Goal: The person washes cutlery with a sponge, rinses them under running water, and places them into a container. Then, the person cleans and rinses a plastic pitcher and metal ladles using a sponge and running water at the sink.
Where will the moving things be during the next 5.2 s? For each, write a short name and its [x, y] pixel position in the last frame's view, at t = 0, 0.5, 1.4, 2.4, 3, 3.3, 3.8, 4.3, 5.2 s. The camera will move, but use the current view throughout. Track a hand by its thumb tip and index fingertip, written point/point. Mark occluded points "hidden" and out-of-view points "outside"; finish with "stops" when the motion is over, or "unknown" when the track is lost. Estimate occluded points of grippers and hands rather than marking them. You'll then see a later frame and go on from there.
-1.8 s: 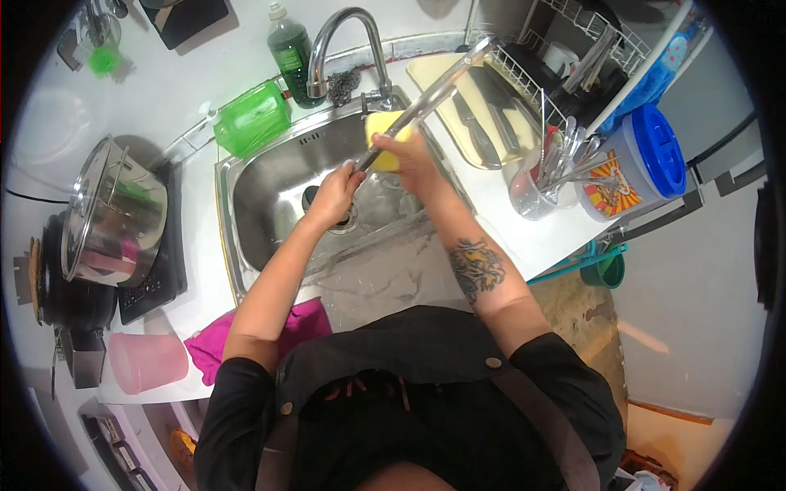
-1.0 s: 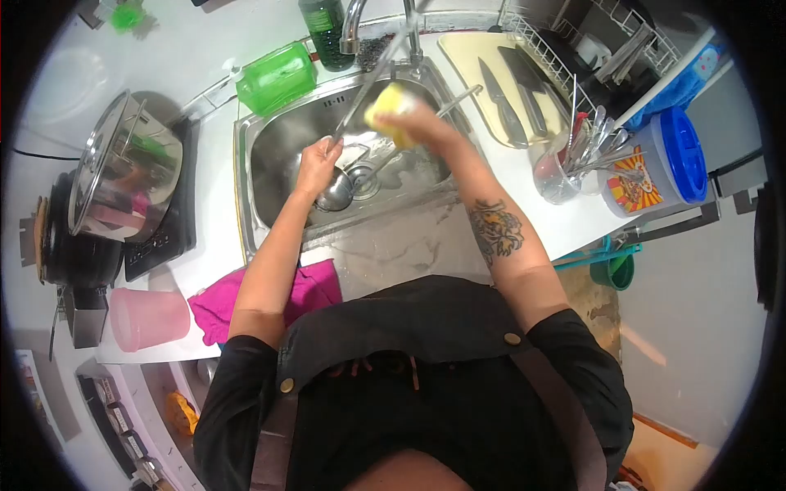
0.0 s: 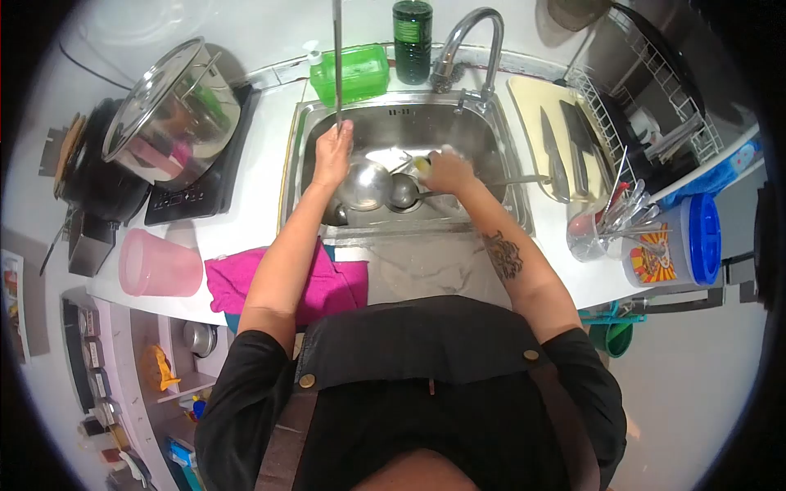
long metal ladle: [339, 104] [341, 112] [310, 105] [329, 102] [341, 84] [316, 112] [345, 115] [374, 108] [335, 128]
long metal ladle: [473, 187] [473, 187] [473, 187] [473, 187] [473, 187] [473, 187] [473, 187] [473, 187] [474, 154]
yellow sponge: [422, 166] [381, 179] [426, 133] [435, 133] [423, 146] [430, 119] [403, 181] [441, 138] [456, 163]
left hand: [349, 122]/[343, 144] [352, 112]/[359, 135] [320, 96]/[334, 121] [332, 95]/[344, 112] [332, 66]/[357, 91] [301, 88]/[331, 103] [333, 92]/[352, 121] [384, 101]/[383, 106] [344, 144]/[346, 145]
right hand: [426, 185]/[431, 164] [384, 174]/[386, 172] [424, 120]/[409, 117] [408, 130]/[432, 121] [407, 153]/[415, 127] [427, 127]/[430, 112] [426, 140]/[407, 145] [443, 139]/[433, 137] [475, 159]/[470, 158]

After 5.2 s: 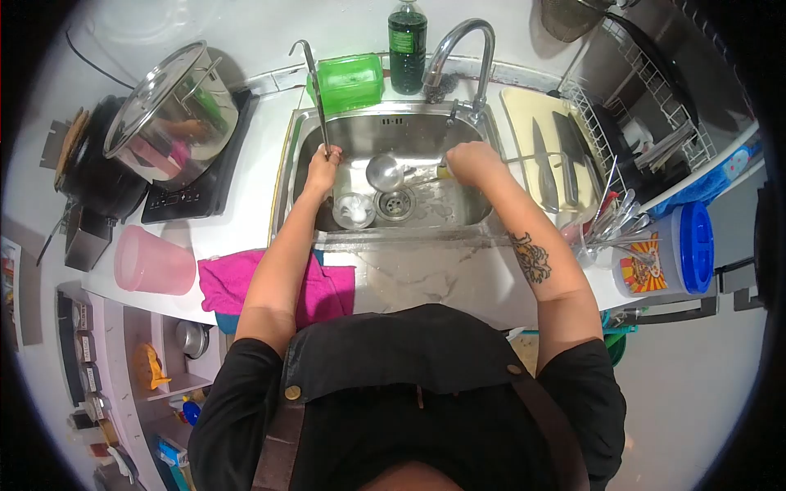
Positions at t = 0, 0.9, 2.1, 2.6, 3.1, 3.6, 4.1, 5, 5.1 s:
long metal ladle: [324, 135] [316, 152] stops
long metal ladle: [461, 163] [441, 163] [331, 188] [326, 128] [343, 134] [327, 126] [295, 119] [306, 112] [307, 113]
yellow sponge: [445, 172] [425, 162] [435, 136] [421, 151] [389, 161] [402, 172] [408, 160] [418, 138] [431, 143]
left hand: [336, 152]/[339, 153] [409, 201]/[403, 200] [360, 132]/[378, 147] [339, 120]/[347, 141] [359, 126]/[365, 154] [346, 117]/[355, 144] [318, 102]/[341, 126] [333, 97]/[359, 115] [330, 99]/[355, 116]
right hand: [464, 168]/[459, 167] [446, 162]/[440, 159] [444, 122]/[445, 120] [426, 153]/[411, 139] [390, 187]/[388, 175] [406, 174]/[406, 165] [414, 152]/[386, 143] [400, 148]/[425, 121] [421, 137]/[441, 124]

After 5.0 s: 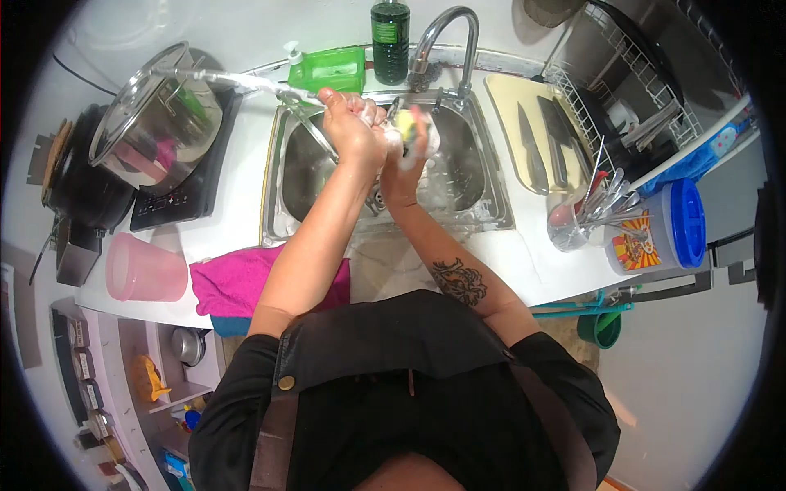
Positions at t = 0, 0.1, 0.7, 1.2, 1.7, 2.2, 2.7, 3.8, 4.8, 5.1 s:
long metal ladle: [301, 95] [299, 98] [326, 104] [314, 104] [319, 107] [365, 110] [394, 140] [362, 109] [343, 115] [332, 130]
yellow sponge: [407, 125] [418, 130] [421, 118] [381, 115] [321, 64] stops
left hand: [320, 87]/[348, 105] [317, 90]/[343, 105] [337, 106]/[365, 126] [341, 127]/[346, 150] [340, 132]/[347, 150] [376, 112]/[388, 119] [407, 91]/[413, 85] [355, 86]/[384, 98] [301, 81]/[324, 82] [398, 126]/[407, 133]
right hand: [389, 135]/[413, 108] [409, 124]/[428, 110] [432, 115]/[421, 118] [379, 124]/[377, 113] [419, 93]/[440, 89] [415, 99]/[412, 104] [399, 82]/[396, 87] [418, 121]/[420, 125] [426, 133]/[406, 122] [416, 140]/[397, 130]

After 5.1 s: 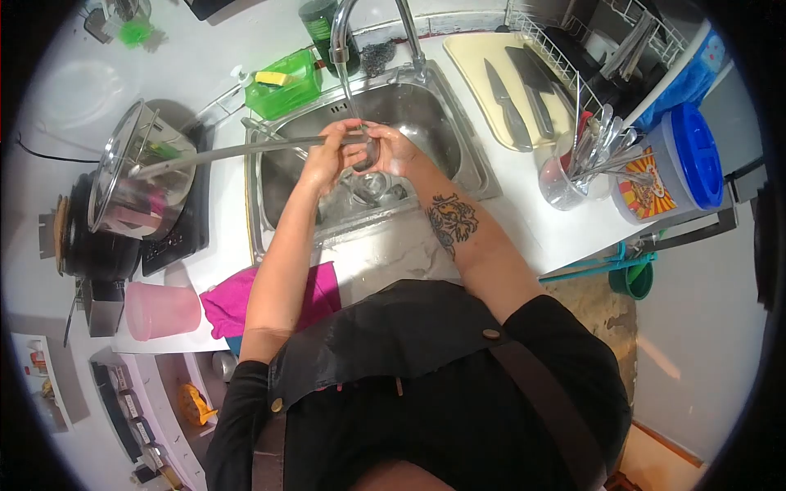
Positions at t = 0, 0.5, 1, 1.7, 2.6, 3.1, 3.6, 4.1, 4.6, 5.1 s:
long metal ladle: [282, 144] [278, 139] [274, 144] [294, 182] [289, 184] [288, 185] [288, 185] [357, 146] [422, 85] [437, 90]
left hand: [342, 122]/[357, 125] [334, 117]/[349, 117] [341, 120]/[353, 118] [331, 132]/[345, 121] [329, 139]/[341, 129] [328, 138]/[340, 128] [332, 139]/[343, 130] [352, 143]/[356, 142] [383, 168]/[382, 163] [375, 129]/[369, 128]
right hand: [369, 129]/[350, 123] [365, 135]/[354, 119] [357, 126]/[349, 120] [359, 141]/[348, 120] [356, 145]/[354, 137] [354, 143]/[358, 139] [356, 146]/[356, 136] [358, 155]/[357, 137] [398, 102]/[399, 108] [425, 76]/[414, 83]

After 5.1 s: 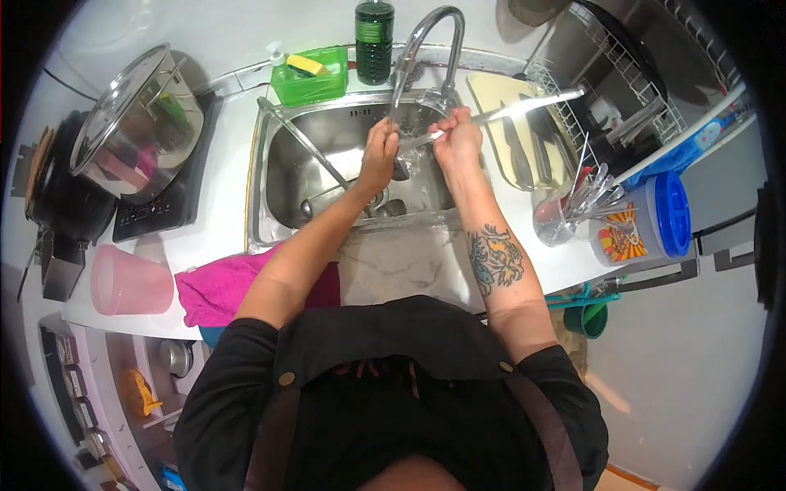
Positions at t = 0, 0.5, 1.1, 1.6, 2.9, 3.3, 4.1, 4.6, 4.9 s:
long metal ladle: [473, 122] [445, 142] [453, 108] [468, 113] [445, 180] [441, 183] [447, 179] [416, 156] [349, 103]
left hand: [407, 142]/[399, 140] [373, 126]/[392, 133] [387, 131]/[381, 117] [388, 142]/[391, 124] [387, 142]/[382, 129] [391, 160]/[378, 144] [390, 134]/[394, 141] [350, 105]/[368, 109] [277, 57]/[296, 52]
right hand: [465, 106]/[455, 110] [485, 110]/[470, 119] [474, 92]/[463, 94] [432, 102]/[429, 102] [450, 201]/[451, 183] [448, 209]/[449, 188] [459, 209]/[456, 186] [424, 176]/[422, 150] [387, 126]/[384, 109]

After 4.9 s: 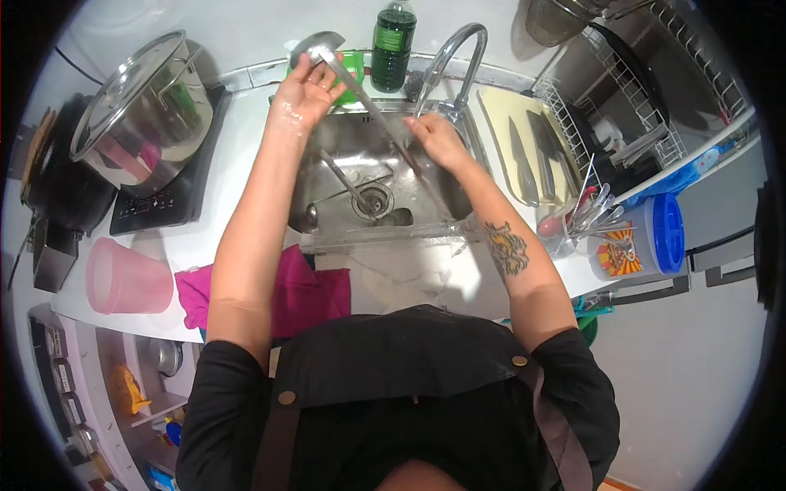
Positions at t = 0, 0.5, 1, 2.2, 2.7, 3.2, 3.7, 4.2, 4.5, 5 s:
long metal ladle: [372, 110] [332, 138] [334, 142] [361, 145] [355, 152] [367, 151] [369, 153] [386, 152] [352, 154] [333, 153]
yellow sponge: [321, 66] [321, 66] [321, 60] [331, 75] [353, 138] [331, 80] [319, 88] [335, 93] [344, 70] [336, 45]
left hand: [303, 56]/[323, 53] [290, 95]/[302, 92] [288, 109]/[297, 104] [326, 106]/[335, 95] [316, 86]/[326, 88] [322, 95]/[346, 88] [325, 99]/[344, 88] [297, 97]/[363, 79] [299, 97]/[325, 82] [272, 114]/[292, 100]
right hand: [406, 136]/[402, 118] [372, 142]/[370, 139] [329, 69]/[336, 65] [347, 87]/[328, 80] [362, 153]/[349, 144] [346, 91]/[333, 84] [327, 94]/[325, 89] [343, 84]/[347, 84] [336, 74]/[343, 70] [316, 54]/[343, 38]

